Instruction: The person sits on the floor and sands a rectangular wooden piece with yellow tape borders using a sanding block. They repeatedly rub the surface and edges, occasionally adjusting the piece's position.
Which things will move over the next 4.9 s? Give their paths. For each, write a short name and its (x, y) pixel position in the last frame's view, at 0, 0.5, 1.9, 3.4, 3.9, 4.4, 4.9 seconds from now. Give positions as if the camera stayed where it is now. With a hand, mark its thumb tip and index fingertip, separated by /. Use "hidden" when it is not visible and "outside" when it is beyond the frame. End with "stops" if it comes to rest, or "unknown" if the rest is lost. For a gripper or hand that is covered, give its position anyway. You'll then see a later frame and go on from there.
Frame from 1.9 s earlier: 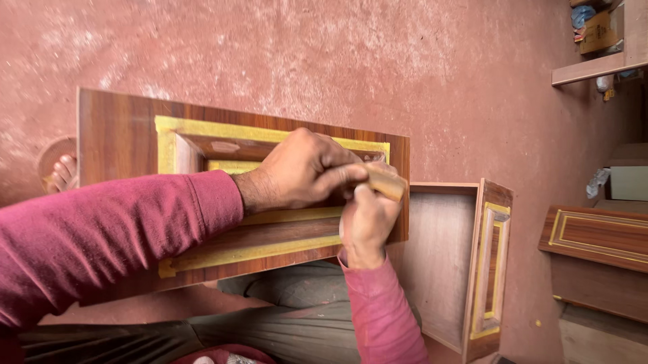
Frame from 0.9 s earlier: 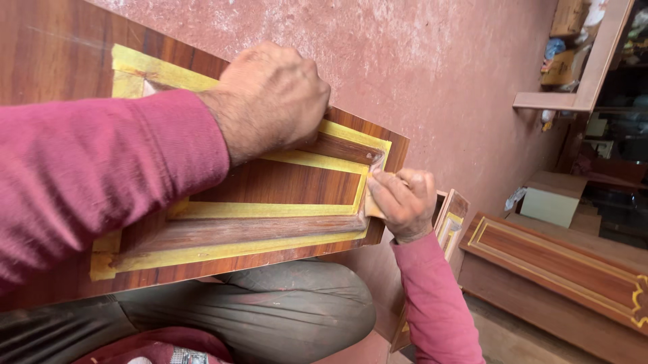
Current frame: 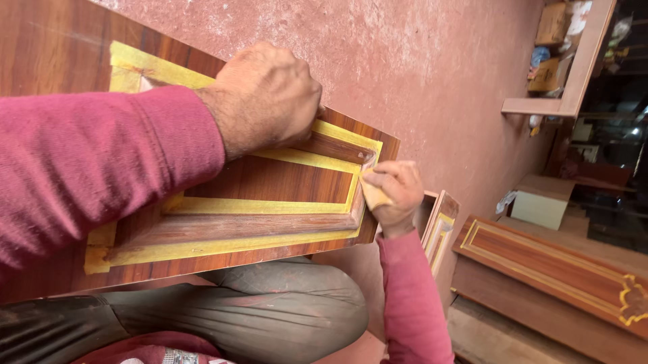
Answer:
wooden drawer with yellow-taped front panel: (271, 180) (274, 183) (276, 175) (279, 175) (284, 177) (286, 176) (277, 180)
folded tan sandpaper: (375, 193) (385, 187) (390, 168) (377, 196) (395, 176) (398, 165) (377, 208)
left hand: (298, 109)/(269, 99) (306, 110)/(275, 97) (301, 106)/(269, 95) (316, 101)/(278, 90) (317, 111)/(282, 96) (316, 116)/(280, 97) (303, 103)/(267, 95)
right hand: (367, 175)/(372, 173) (372, 168)/(377, 167) (379, 163)/(384, 165) (371, 190)/(373, 191) (373, 173)/(380, 179) (363, 183)/(370, 186) (367, 197)/(371, 198)

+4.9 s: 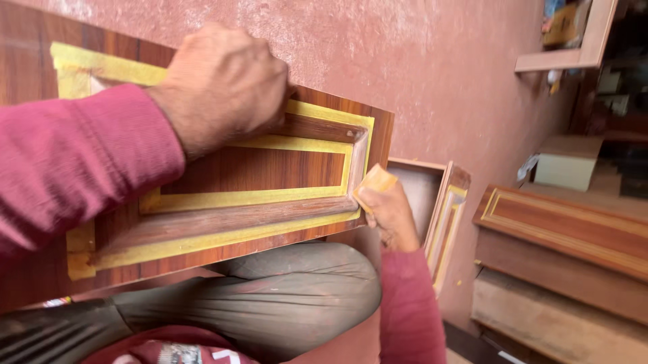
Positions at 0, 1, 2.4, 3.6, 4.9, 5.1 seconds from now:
wooden drawer with yellow-taped front panel: (259, 170) (253, 190) (351, 213) (268, 219) (269, 215) (263, 213)
folded tan sandpaper: (375, 186) (408, 238) (370, 279) hidden hidden hidden
left hand: (272, 84)/(232, 81) (266, 99)/(222, 97) (351, 300)/(398, 229) (358, 169)/(352, 167) (208, 171)/(249, 165) (235, 189)/(268, 184)
right hand: (363, 176)/(367, 176) (393, 237)/(394, 238) (358, 278)/(375, 247) (383, 172)/(387, 166) (384, 171)/(383, 167) (381, 170)/(381, 168)

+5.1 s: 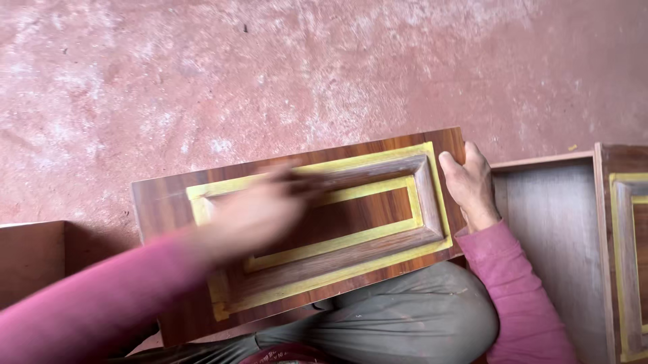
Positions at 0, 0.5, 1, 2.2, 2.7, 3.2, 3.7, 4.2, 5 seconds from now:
wooden drawer with yellow-taped front panel: (329, 222) (333, 218) (323, 208) (308, 233) (308, 216) (302, 225) (294, 222) (293, 234) (293, 239)
folded tan sandpaper: hidden (321, 167) (288, 176) (373, 254) (268, 187) (246, 201) (241, 202) (224, 212) (227, 189)
left hand: (279, 211)/(309, 200) (317, 221)/(297, 224) (294, 217)/(295, 201) (340, 273)/(331, 267) (178, 136)/(177, 134) (182, 142)/(177, 136) (161, 128)/(160, 124) (161, 124)/(164, 126) (171, 129)/(171, 124)
right hand: (445, 154)/(452, 150) (446, 151)/(457, 145) (445, 148)/(461, 131) (399, 254)/(398, 236) (281, 189)/(265, 182) (250, 195)/(240, 191) (246, 198)/(225, 201) (244, 200)/(224, 198) (245, 176)/(234, 187)

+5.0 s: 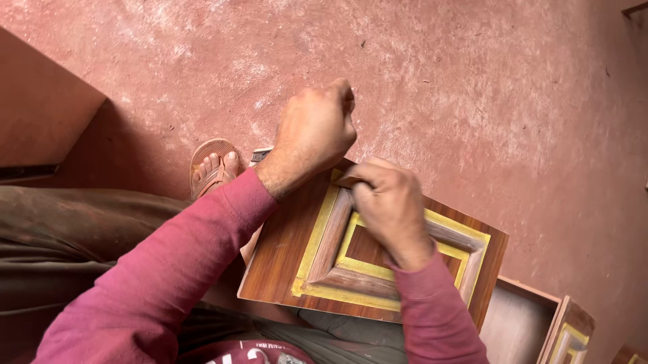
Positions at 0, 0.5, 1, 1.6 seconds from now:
wooden drawer with yellow-taped front panel: (395, 255) (396, 258) (398, 245) (410, 257)
folded tan sandpaper: (350, 179) hidden hidden (427, 297)
left hand: (346, 104)/(345, 100) (351, 98)/(348, 100) (344, 93)/(342, 97) (401, 224)/(413, 210)
right hand: (377, 180)/(357, 181) (338, 195)/(337, 205) (324, 201)/(330, 218) (432, 289)/(446, 289)

